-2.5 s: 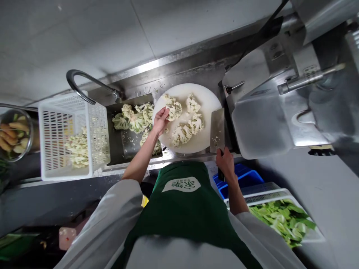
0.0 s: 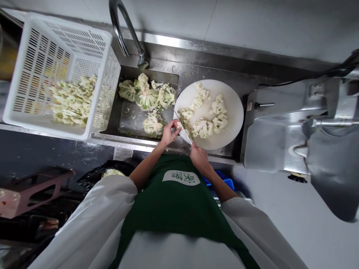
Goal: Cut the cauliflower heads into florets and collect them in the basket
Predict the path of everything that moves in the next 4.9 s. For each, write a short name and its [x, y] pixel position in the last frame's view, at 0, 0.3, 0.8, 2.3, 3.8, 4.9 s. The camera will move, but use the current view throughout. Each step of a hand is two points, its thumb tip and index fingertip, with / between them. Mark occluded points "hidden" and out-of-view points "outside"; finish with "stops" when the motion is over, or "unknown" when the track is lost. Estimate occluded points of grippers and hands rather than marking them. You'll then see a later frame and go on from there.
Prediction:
steel cleaver with black handle: [184, 129] [185, 124] [208, 125] [201, 135] [202, 139] [199, 138]
cauliflower piece with stalk: [179, 126] [176, 126] [176, 125] [109, 168] hidden hidden
left hand: [181, 128]/[179, 122] [178, 129]/[174, 125] [177, 129]/[174, 125] [107, 161]/[108, 162] [185, 126]/[185, 126] [186, 120]/[183, 112]
right hand: [195, 150]/[193, 146] [193, 143]/[193, 143] [208, 147]/[209, 151] [208, 151]/[209, 152] [213, 158]/[214, 159] [208, 157]/[209, 158]

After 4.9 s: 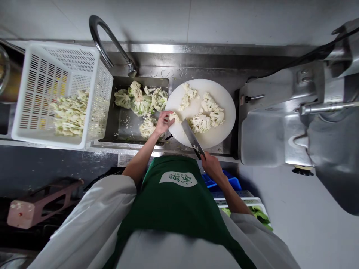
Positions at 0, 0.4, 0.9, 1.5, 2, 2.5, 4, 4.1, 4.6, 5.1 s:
steel cleaver with black handle: [192, 138] [193, 137] [191, 136] [190, 136] [190, 136] [191, 136] [184, 132] [184, 130] [194, 128] [193, 132]
medium cauliflower floret: [175, 118] [175, 121] [173, 120] [173, 123] [174, 124] [173, 126] stops
left hand: [175, 121]/[172, 114] [174, 122]/[171, 116] [174, 125]/[171, 117] [170, 122]/[169, 118] [176, 129]/[175, 120] [173, 131]/[172, 128] [174, 127]/[171, 127] [173, 129]/[170, 128] [173, 132]/[167, 125] [174, 130]/[168, 125]
right hand: [202, 156]/[203, 158] [201, 155]/[202, 157] [200, 154]/[201, 156] [199, 154]/[199, 156] [199, 154]/[200, 156] [199, 154]/[200, 156] [193, 149]/[195, 151] [194, 147]/[196, 149] [201, 149]/[202, 151] [201, 152]/[202, 155]

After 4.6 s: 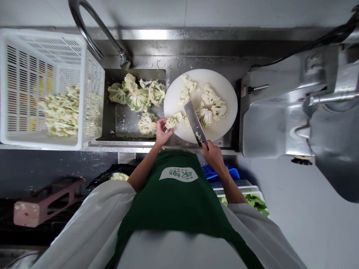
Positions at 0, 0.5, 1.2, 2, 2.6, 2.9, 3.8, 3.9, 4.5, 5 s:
steel cleaver with black handle: [195, 123] [194, 128] [186, 136] [190, 131] [190, 130] [188, 133] [186, 132] [184, 134] [186, 132] [188, 133]
medium cauliflower floret: [171, 123] [171, 121] [171, 123] [173, 126] [176, 126] [176, 127] [140, 119] [94, 113] hidden hidden
small cauliflower floret: [185, 95] [185, 95] [185, 95] [185, 95] [185, 95] [185, 95] [185, 95] [185, 95] [185, 95] [172, 104]
left hand: [174, 129]/[167, 121] [174, 127]/[168, 121] [173, 127]/[174, 126] [177, 130]/[172, 126] [178, 127]/[177, 126] [178, 128]/[177, 127] [133, 117]/[135, 117] [91, 116]/[92, 117] [159, 100]/[158, 99] [173, 108]/[171, 102]
right hand: [203, 144]/[204, 147] [203, 148]/[203, 150] [198, 154]/[199, 156] [200, 148]/[202, 150] stops

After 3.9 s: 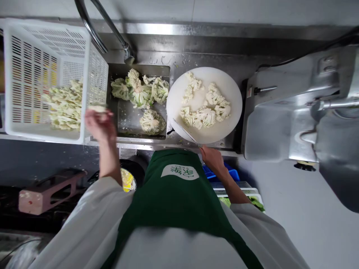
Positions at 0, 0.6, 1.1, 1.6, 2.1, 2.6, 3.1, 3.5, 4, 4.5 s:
steel cleaver with black handle: [186, 133] [188, 132] [190, 133] [193, 127] [191, 127] [192, 126] [188, 129] [185, 126] [192, 126] [192, 127]
small cauliflower floret: [188, 94] [188, 94] [175, 103] [159, 122] [179, 120] [181, 120] [177, 119] [176, 120] [166, 124] [34, 136]
left hand: [95, 111]/[95, 113] [163, 98]/[162, 96] [177, 107]/[175, 100] [161, 124]/[160, 119] [181, 124]/[182, 121] [181, 123]/[179, 122] [179, 121]/[175, 121] [176, 122]/[172, 119] [164, 122]/[163, 119] [24, 132]/[27, 129]
right hand: [201, 149]/[203, 151] [199, 148]/[201, 149] [202, 149]/[203, 150] [203, 143]/[205, 145] [200, 145]/[202, 146] [200, 146]/[201, 149] [198, 149]/[200, 152] [196, 144]/[198, 145] [201, 143]/[202, 145] [200, 143]/[202, 145]

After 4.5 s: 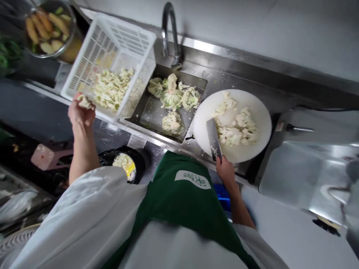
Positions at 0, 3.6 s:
steel cleaver with black handle: [214, 139] [246, 165]
left hand: [80, 96]/[84, 95] [217, 145]/[219, 131]
right hand: [217, 158]/[218, 160] [235, 182]/[231, 184]

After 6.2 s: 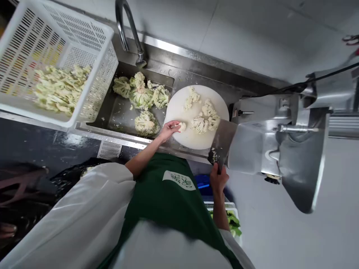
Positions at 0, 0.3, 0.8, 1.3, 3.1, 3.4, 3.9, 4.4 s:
steel cleaver with black handle: hidden [200, 138] [188, 135] [185, 130] [221, 150] [221, 144] [212, 139] [195, 146]
small cauliflower floret: [182, 127] [181, 123] [177, 121] [177, 124] hidden hidden hidden hidden
large cauliflower chunk: [200, 124] [200, 124] [200, 124] [200, 124] hidden [195, 117] [187, 113] [182, 121]

